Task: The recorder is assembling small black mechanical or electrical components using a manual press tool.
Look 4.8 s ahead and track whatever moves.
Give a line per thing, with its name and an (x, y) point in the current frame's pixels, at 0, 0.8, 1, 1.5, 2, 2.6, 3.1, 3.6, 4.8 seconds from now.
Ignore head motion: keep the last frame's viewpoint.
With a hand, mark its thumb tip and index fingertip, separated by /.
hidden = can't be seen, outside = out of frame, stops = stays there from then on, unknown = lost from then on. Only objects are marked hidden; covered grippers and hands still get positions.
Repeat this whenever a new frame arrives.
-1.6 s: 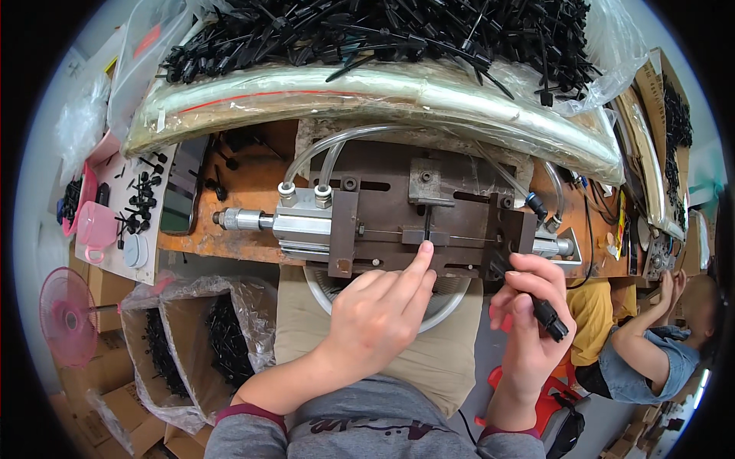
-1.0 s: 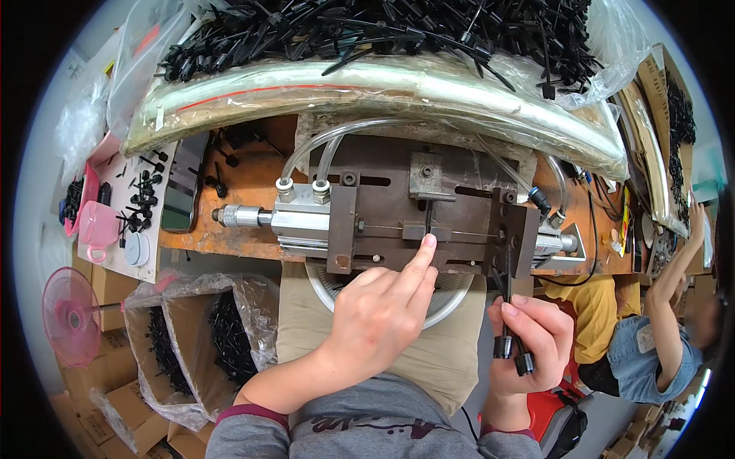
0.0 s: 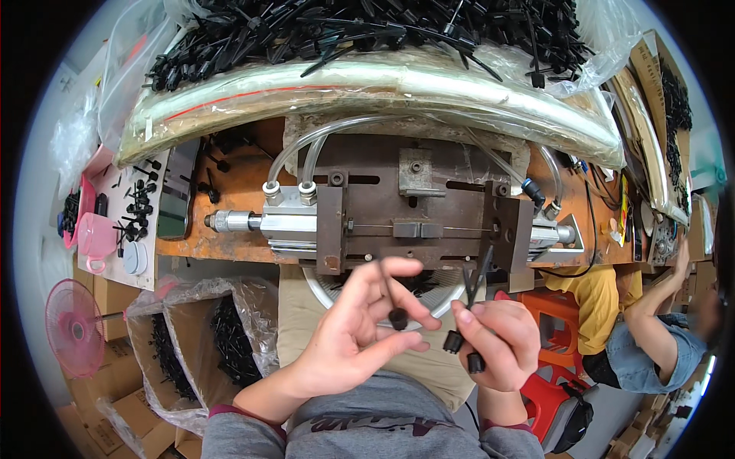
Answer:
black plastic stem with knob: (392, 298) (426, 325) (432, 316) (432, 310) (363, 327) (357, 301) (361, 331) (110, 254) (407, 323)
black plastic stem with knob: (469, 305) (420, 227) (420, 222) (420, 223) hidden hidden hidden hidden hidden
black plastic stem with knob: (473, 344) (499, 335) (523, 321) (482, 277) (422, 227) (421, 229) (415, 313) (141, 168) hidden
left hand: (420, 347)/(411, 273) (412, 292)/(415, 271) (412, 288)/(413, 269) (411, 290)/(414, 271) (388, 343)/(387, 324) (372, 314)/(388, 303) (409, 336)/(411, 321) (149, 167)/(140, 169) (387, 346)/(399, 328)
right hand: (451, 329)/(459, 311) (450, 331)/(496, 284) (467, 366)/(536, 284) (452, 314)/(469, 296) (429, 291)/(422, 271) (419, 291)/(421, 274) (406, 374)/(415, 350) (458, 365)/(452, 313) (430, 301)/(412, 295)

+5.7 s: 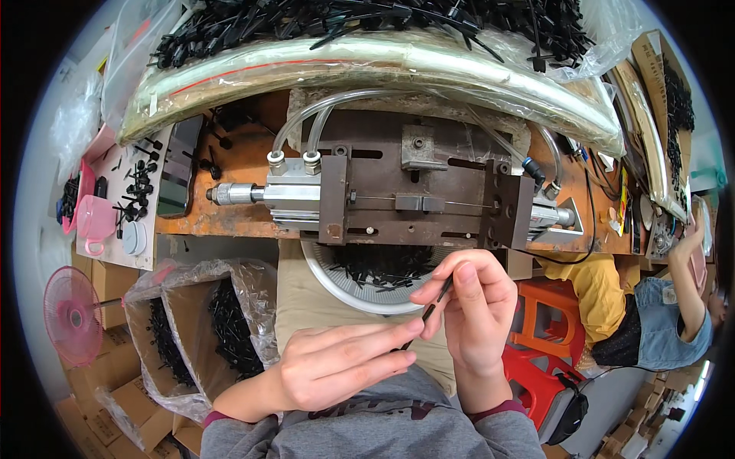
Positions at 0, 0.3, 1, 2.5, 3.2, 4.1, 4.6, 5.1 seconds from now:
black plastic stem with knob: (433, 306) (435, 310) (433, 312) (422, 277) hidden hidden hidden hidden
left hand: (395, 367)/(409, 352) (396, 367)/(408, 354) (397, 370)/(407, 352) (404, 280)/(405, 259) (400, 255)/(407, 239) (381, 319)/(385, 296) (379, 339)/(381, 319) (381, 338)/(380, 319)
right hand: (466, 268)/(437, 269) (467, 273)/(437, 273) (453, 289)/(429, 285) (444, 280)/(440, 263) (422, 278)/(419, 267) (403, 294)/(402, 281) (397, 300)/(397, 286) (401, 291)/(400, 278)

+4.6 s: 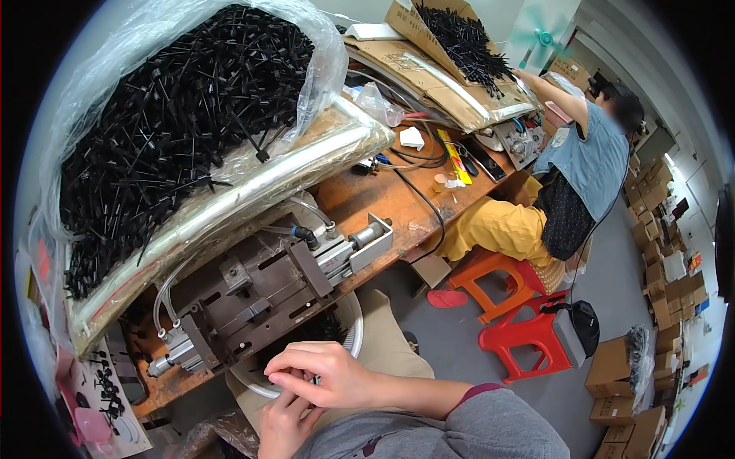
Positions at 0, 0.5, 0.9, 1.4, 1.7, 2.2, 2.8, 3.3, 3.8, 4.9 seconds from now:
black plastic stem with knob: hidden hidden hidden hidden (316, 387) (304, 379) (308, 384) (313, 376) hidden hidden
right hand: (277, 377)/(273, 369) (275, 370)/(272, 363) (274, 370)/(273, 363) (276, 373)/(272, 366) (291, 356)/(284, 349) (294, 347)/(278, 348) (295, 347)/(287, 357) (305, 343)/(305, 348) (306, 351)/(305, 347) (313, 366)/(311, 364)

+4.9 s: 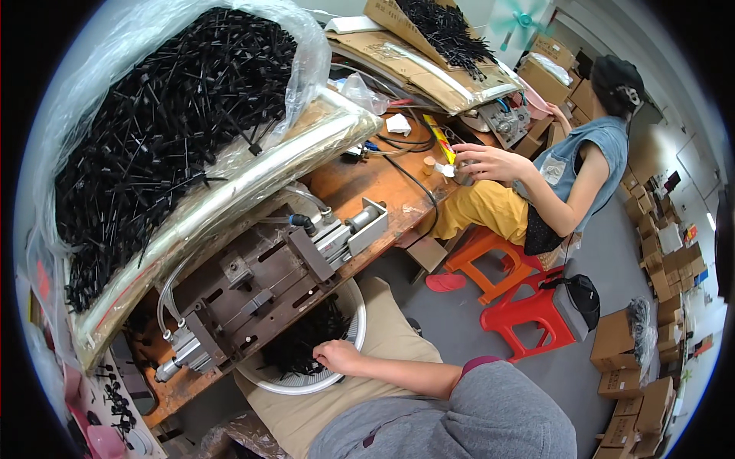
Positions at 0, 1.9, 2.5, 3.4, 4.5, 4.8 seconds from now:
pink mug with steel lining: (106, 443) (212, 423) (311, 396) (357, 359) (383, 400) (391, 394)
round pink mug lid: (98, 443) (192, 422) (320, 388) (449, 256) hidden hidden
left hand: (103, 443)/(106, 442) (173, 458)/(173, 440) (282, 400)/(282, 406) (299, 401)/(300, 400) outside outside
right hand: (319, 359)/(317, 356) (310, 396)/(294, 368) (333, 413)/(287, 346) (498, 244)/(435, 191) (432, 311)/(446, 311) (428, 327)/(445, 327)

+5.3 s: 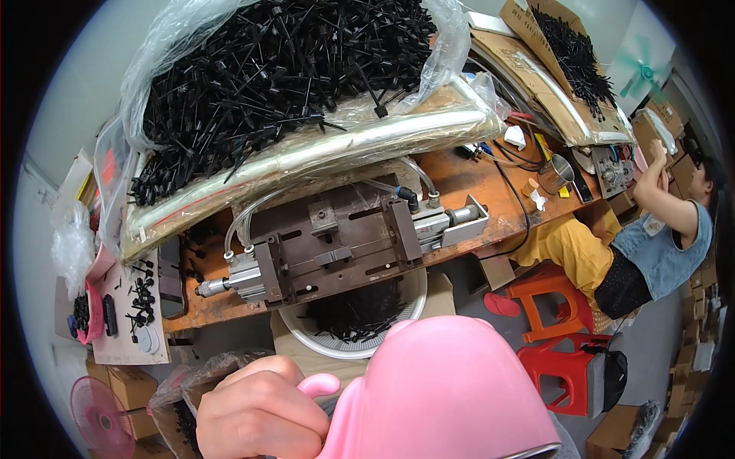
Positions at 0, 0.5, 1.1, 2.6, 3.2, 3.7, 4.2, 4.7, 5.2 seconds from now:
pink mug with steel lining: (448, 396) (448, 389) (480, 384) (489, 412) (471, 451) outside (331, 430) (306, 348) (358, 349)
left hand: outside/(308, 448) outside/(308, 436) outside/(317, 436) outside outside outside (265, 436)/(278, 406) (277, 351)/(294, 350) (330, 355)/(341, 356)
right hand: (468, 335)/(483, 341) (466, 334)/(481, 340) (464, 334)/(479, 339) (463, 334)/(478, 339) (465, 332)/(480, 338) (472, 329)/(486, 333) (477, 321)/(493, 319) (462, 315)/(474, 290) (404, 400)/(441, 313)

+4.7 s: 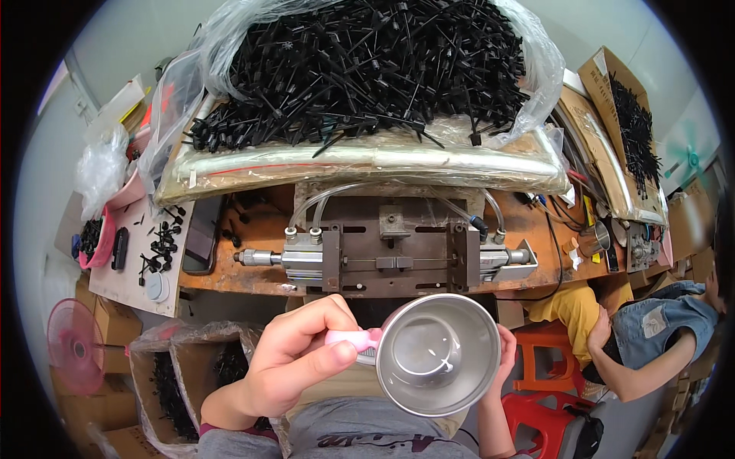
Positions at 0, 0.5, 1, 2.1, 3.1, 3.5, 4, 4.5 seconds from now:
pink mug with steel lining: (436, 355) (442, 362) (410, 376) (117, 267) (122, 253) stops
round pink mug lid: hidden (497, 376) (415, 385) (106, 261) (112, 248) stops
black plastic stem with knob: hidden hidden hidden hidden hidden hidden (448, 121) (394, 281)
black plastic stem with knob: hidden hidden hidden hidden hidden (408, 123) (467, 126) (435, 253)
left hand: (348, 348)/(361, 349) (385, 359)/(390, 361) (369, 369)/(362, 378) (102, 289)/(110, 295) (111, 260)/(93, 251) (296, 333)/(273, 292) (335, 329)/(316, 273) (374, 308)/(373, 250)
right hand: (481, 348)/(497, 327) (442, 415)/(510, 341) (393, 416)/(385, 361) (435, 326)/(471, 279) (441, 222)/(443, 207) (421, 133)/(423, 115) (474, 139)/(475, 123) (430, 268)/(428, 237)

